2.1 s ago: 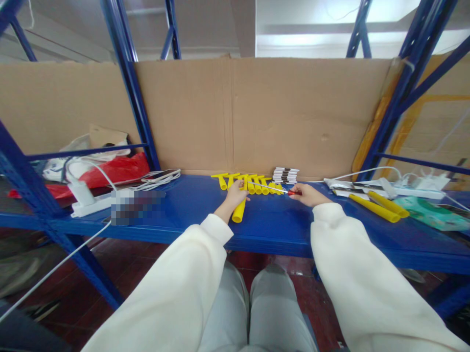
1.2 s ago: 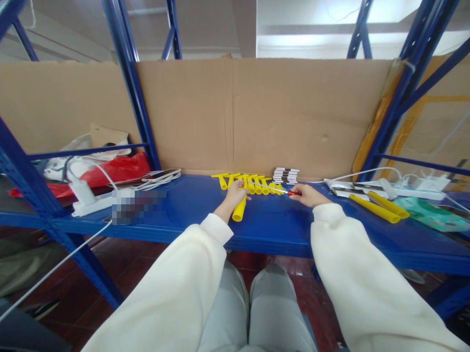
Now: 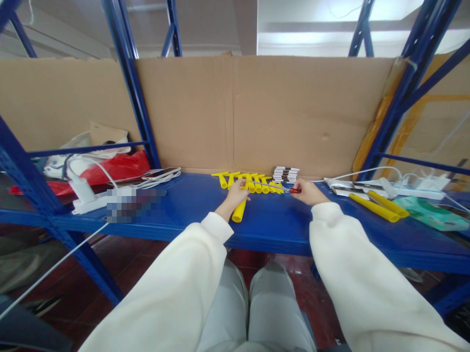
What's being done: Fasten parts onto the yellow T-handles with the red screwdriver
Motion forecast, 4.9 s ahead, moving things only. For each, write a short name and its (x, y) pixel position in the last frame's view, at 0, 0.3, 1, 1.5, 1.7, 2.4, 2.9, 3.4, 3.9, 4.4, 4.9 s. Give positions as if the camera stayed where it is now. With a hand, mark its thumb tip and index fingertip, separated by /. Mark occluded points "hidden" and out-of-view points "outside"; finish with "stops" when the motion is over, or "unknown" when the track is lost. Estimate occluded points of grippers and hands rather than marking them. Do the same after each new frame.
red-handled screwdriver: (289, 190) (290, 189) (292, 189) (293, 188) (292, 186) (292, 187) (290, 189) (291, 195) (283, 200) stops
yellow T-handle: (239, 205) (240, 206) (240, 206) (240, 206) (240, 206) (240, 206) (240, 207) (240, 207) (242, 208) (252, 209) (249, 209)
left hand: (248, 193)/(248, 179) (250, 193)/(250, 179) (250, 193)/(250, 179) (250, 193)/(249, 179) (250, 193)/(249, 178) (248, 193)/(249, 179) (248, 193)/(249, 180) (248, 192)/(249, 178) (255, 193)/(258, 177) (267, 198)/(272, 182) (262, 193)/(263, 177)
right hand: (291, 193)/(292, 191) (293, 193)/(292, 190) (294, 192)/(294, 190) (293, 188)/(296, 189) (295, 187)/(296, 186) (295, 189)/(295, 186) (294, 193)/(294, 191) (297, 198)/(294, 195) (283, 201)/(279, 197) (269, 185)/(271, 188) (288, 183)/(286, 185)

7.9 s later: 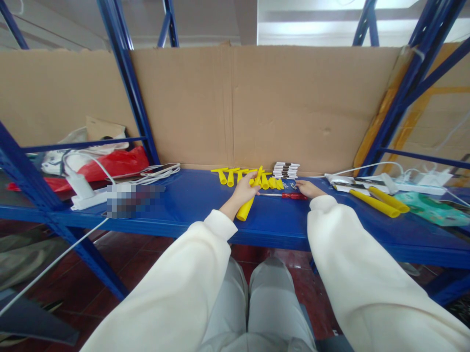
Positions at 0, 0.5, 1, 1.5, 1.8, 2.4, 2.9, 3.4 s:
yellow T-handle: (248, 203) (248, 202) (278, 187) (280, 182) (248, 179) (261, 188) (259, 188) (258, 186)
left hand: (259, 187)/(261, 171) (258, 184)/(258, 169) (285, 175)/(288, 173) (288, 171)/(292, 170) (257, 164)/(255, 153) (262, 189)/(282, 184) (259, 187)/(276, 183) (258, 187)/(274, 179)
right hand: (292, 183)/(289, 185) (293, 180)/(290, 181) (308, 178)/(301, 176) (307, 179)/(298, 178) (292, 182)/(283, 184) (275, 178)/(280, 184) (278, 184)/(281, 186) (280, 180)/(282, 183)

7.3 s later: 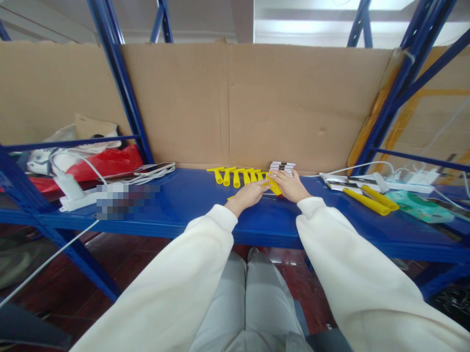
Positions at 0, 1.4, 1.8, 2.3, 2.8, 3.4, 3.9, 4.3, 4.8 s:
yellow T-handle: (256, 191) (251, 184) (250, 187) (259, 182) (271, 179) (272, 175) (228, 158) (206, 174) (211, 175)
left hand: (260, 190)/(273, 187) (252, 184)/(262, 176) (253, 186)/(264, 172) (253, 187)/(264, 169) (258, 189)/(263, 177) (259, 185)/(262, 175) (226, 169)/(222, 163) (207, 176)/(204, 174) (212, 183)/(211, 180)
right hand: (277, 182)/(266, 175) (270, 177)/(270, 172) (269, 171)/(267, 171) (275, 176)/(275, 168) (291, 172)/(293, 167) (294, 170)/(296, 167) (290, 173)/(293, 170) stops

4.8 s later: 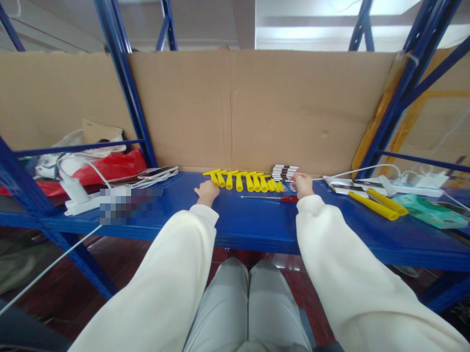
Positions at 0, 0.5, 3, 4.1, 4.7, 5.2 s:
yellow T-handle: (372, 206) (372, 206) hidden (279, 177) (278, 192) (272, 204)
black-and-white card sleeve: (343, 189) (343, 189) hidden (280, 169) (277, 182) (270, 187)
left hand: (214, 187)/(214, 184) (220, 186)/(221, 183) (204, 185)/(206, 179) (266, 164)/(266, 158) (271, 183)/(269, 184) (262, 182)/(261, 181)

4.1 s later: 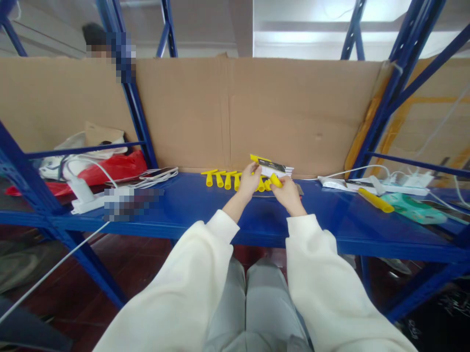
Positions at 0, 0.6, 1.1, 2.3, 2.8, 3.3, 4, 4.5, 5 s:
yellow T-handle: (273, 177) (272, 191) (267, 201) (264, 201) (248, 186) (248, 192) (228, 189) stops
black-and-white card sleeve: (275, 169) (272, 182) (265, 186) (263, 188) (271, 193) (277, 191) (285, 170) (279, 162) (279, 167)
left hand: (262, 165)/(262, 159) (267, 183)/(265, 184) (259, 182)/(258, 181) (241, 180)/(247, 179) (250, 178)/(243, 177) (246, 180)/(233, 174) (230, 174)/(230, 171) (233, 172)/(232, 172) (233, 173)/(233, 172)
right hand: (270, 184)/(272, 182) (269, 192)/(285, 182) (272, 193)/(274, 193) (277, 192)/(276, 201) (291, 187)/(288, 199) (293, 186)/(297, 193) (292, 167)/(297, 162) (284, 159)/(287, 156) (284, 164)/(287, 160)

